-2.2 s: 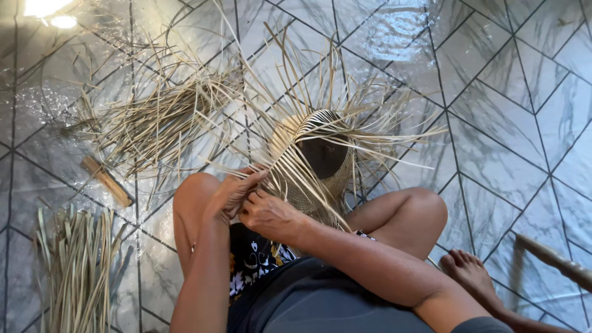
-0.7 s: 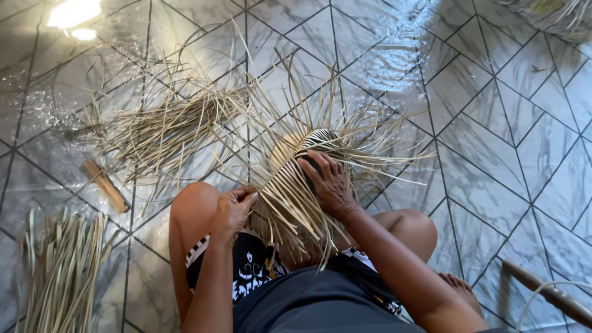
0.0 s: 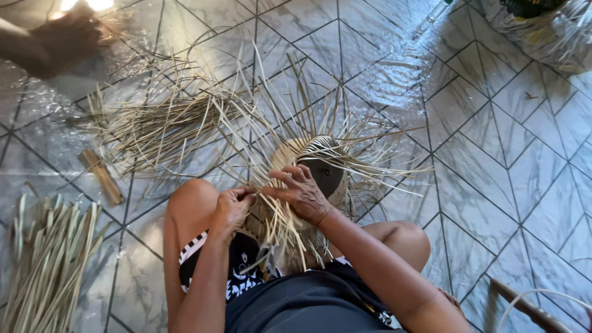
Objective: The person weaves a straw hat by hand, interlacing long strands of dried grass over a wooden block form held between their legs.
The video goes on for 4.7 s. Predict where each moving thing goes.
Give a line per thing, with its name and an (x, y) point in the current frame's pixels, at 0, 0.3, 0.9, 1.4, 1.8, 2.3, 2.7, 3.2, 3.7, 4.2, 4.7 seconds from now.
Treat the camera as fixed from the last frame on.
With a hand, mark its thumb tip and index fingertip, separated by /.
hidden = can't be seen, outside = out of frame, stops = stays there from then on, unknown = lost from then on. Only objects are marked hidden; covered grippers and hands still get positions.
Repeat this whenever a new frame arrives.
left hand: (256, 195)/(259, 194) (262, 197)/(262, 195) (261, 201)/(257, 194) (252, 207)/(254, 197) (252, 201)/(258, 195) (260, 192)/(264, 193) (254, 192)/(251, 185) (257, 189)/(262, 187) (256, 184)/(261, 191) (261, 184)/(266, 191) (260, 184)/(264, 182)
right hand: (276, 192)/(265, 191) (259, 188)/(260, 189) (255, 189)/(261, 188) (248, 187)/(263, 183) (254, 192)/(258, 193) (255, 192)/(256, 189) (252, 182)/(265, 176) (263, 195)/(262, 197) (245, 178)/(256, 170) (266, 195)/(267, 193) (247, 173)/(255, 166)

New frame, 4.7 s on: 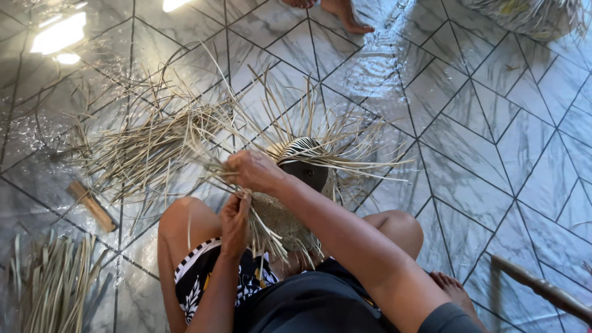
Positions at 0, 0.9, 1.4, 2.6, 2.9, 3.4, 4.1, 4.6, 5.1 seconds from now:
left hand: (246, 194)/(250, 191) (247, 192)/(251, 198) (247, 194)/(250, 195) (251, 182)/(257, 197) (252, 185)/(253, 206) (250, 182)/(255, 189) (256, 188)/(263, 191) (249, 189)/(249, 190) (246, 199)/(249, 192)
right hand: (229, 185)/(237, 177) (252, 203)/(249, 203) (228, 181)/(233, 174) (252, 191)/(251, 183) (241, 186)/(254, 181) (256, 200)/(259, 191) (244, 177)/(243, 176) (257, 190)/(256, 187) (247, 170)/(244, 174)

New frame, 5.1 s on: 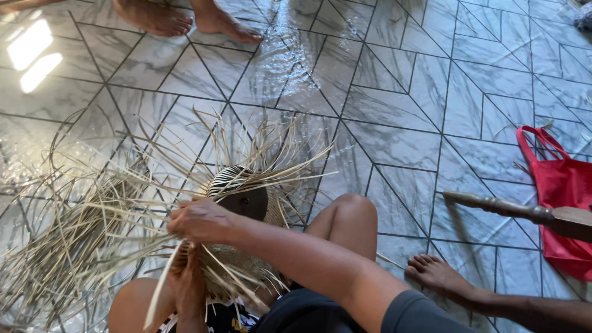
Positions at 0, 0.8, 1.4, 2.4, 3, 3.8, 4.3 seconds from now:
partly woven straw hat: (236, 227) (226, 232) stops
left hand: (194, 252)/(196, 243) (188, 238)/(194, 243) (187, 234)/(197, 237) (191, 231)/(199, 245) (197, 233)/(196, 231) (196, 226)/(196, 229) (202, 227)/(197, 239)
right hand: (173, 230)/(174, 234) (202, 251)/(200, 246) (164, 231)/(153, 223) (168, 225)/(171, 219) (204, 228)/(203, 230) (189, 224)/(200, 218) (203, 225)/(203, 225)

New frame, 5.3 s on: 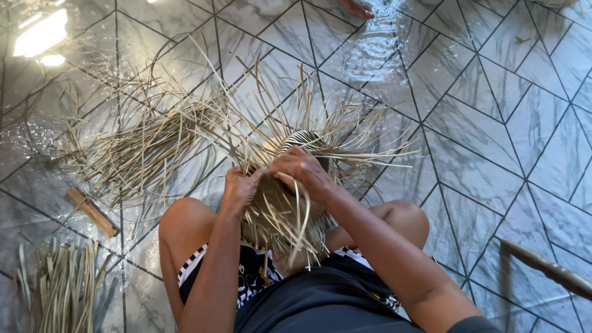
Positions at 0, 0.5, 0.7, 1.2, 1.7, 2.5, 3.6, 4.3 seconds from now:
left hand: (268, 170)/(262, 177) (265, 169)/(258, 181) (268, 168)/(265, 174) (266, 166)/(263, 174) (271, 161)/(266, 167) (268, 169)/(263, 175) (270, 163)/(263, 171) (268, 161)/(261, 165)
right hand: (274, 172)/(272, 172) (254, 159)/(250, 145) (269, 170)/(270, 158) (268, 160)/(273, 160) (266, 154)/(268, 154) (257, 145)/(260, 148) (291, 159)/(290, 154) (267, 83)/(264, 89)

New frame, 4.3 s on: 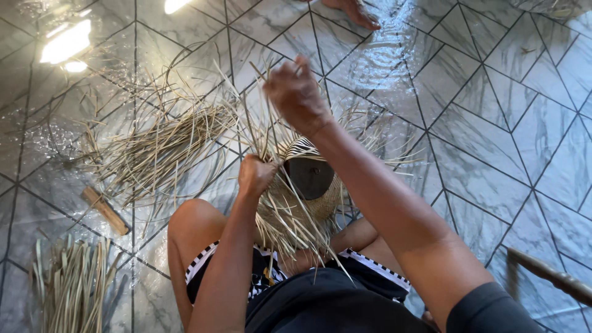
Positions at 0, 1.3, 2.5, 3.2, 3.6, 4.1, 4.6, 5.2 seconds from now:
left hand: (276, 162)/(269, 166) (265, 160)/(258, 158) (277, 138)/(258, 143) (240, 153)/(229, 160) (263, 175)/(260, 180) (237, 166)/(192, 164) (296, 153)/(297, 146) (278, 123)/(280, 121)
right hand: (278, 86)/(275, 92) (309, 191)/(300, 169) (285, 203)/(278, 183) (260, 228)/(255, 226) (265, 230)/(263, 228) (282, 230)/(276, 232) stops

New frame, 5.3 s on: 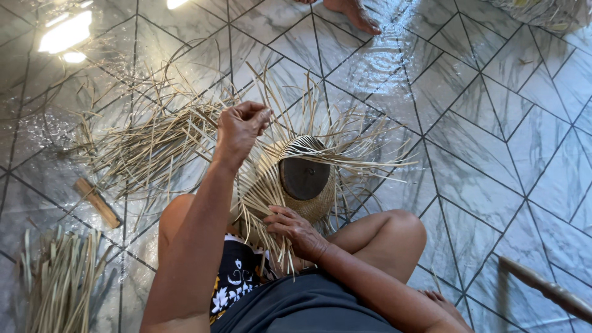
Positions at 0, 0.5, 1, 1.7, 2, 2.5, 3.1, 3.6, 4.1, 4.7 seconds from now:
left hand: (268, 113)/(269, 112) (213, 77)/(217, 78) (159, 85)/(155, 77) (273, 182)/(248, 175) (282, 168)/(262, 170) (275, 160)/(266, 164) (235, 119)/(234, 121) (227, 111)/(221, 112) (195, 200)/(210, 186) (254, 184)/(256, 187)
right hand: (274, 234)/(267, 233) (276, 233)/(268, 233) (276, 236)/(270, 236) (277, 244)/(273, 243) (286, 252)/(278, 249) (285, 250)/(277, 247) (293, 248)/(284, 245) (291, 249)/(282, 244) (289, 252)/(284, 250) (297, 204)/(300, 185)

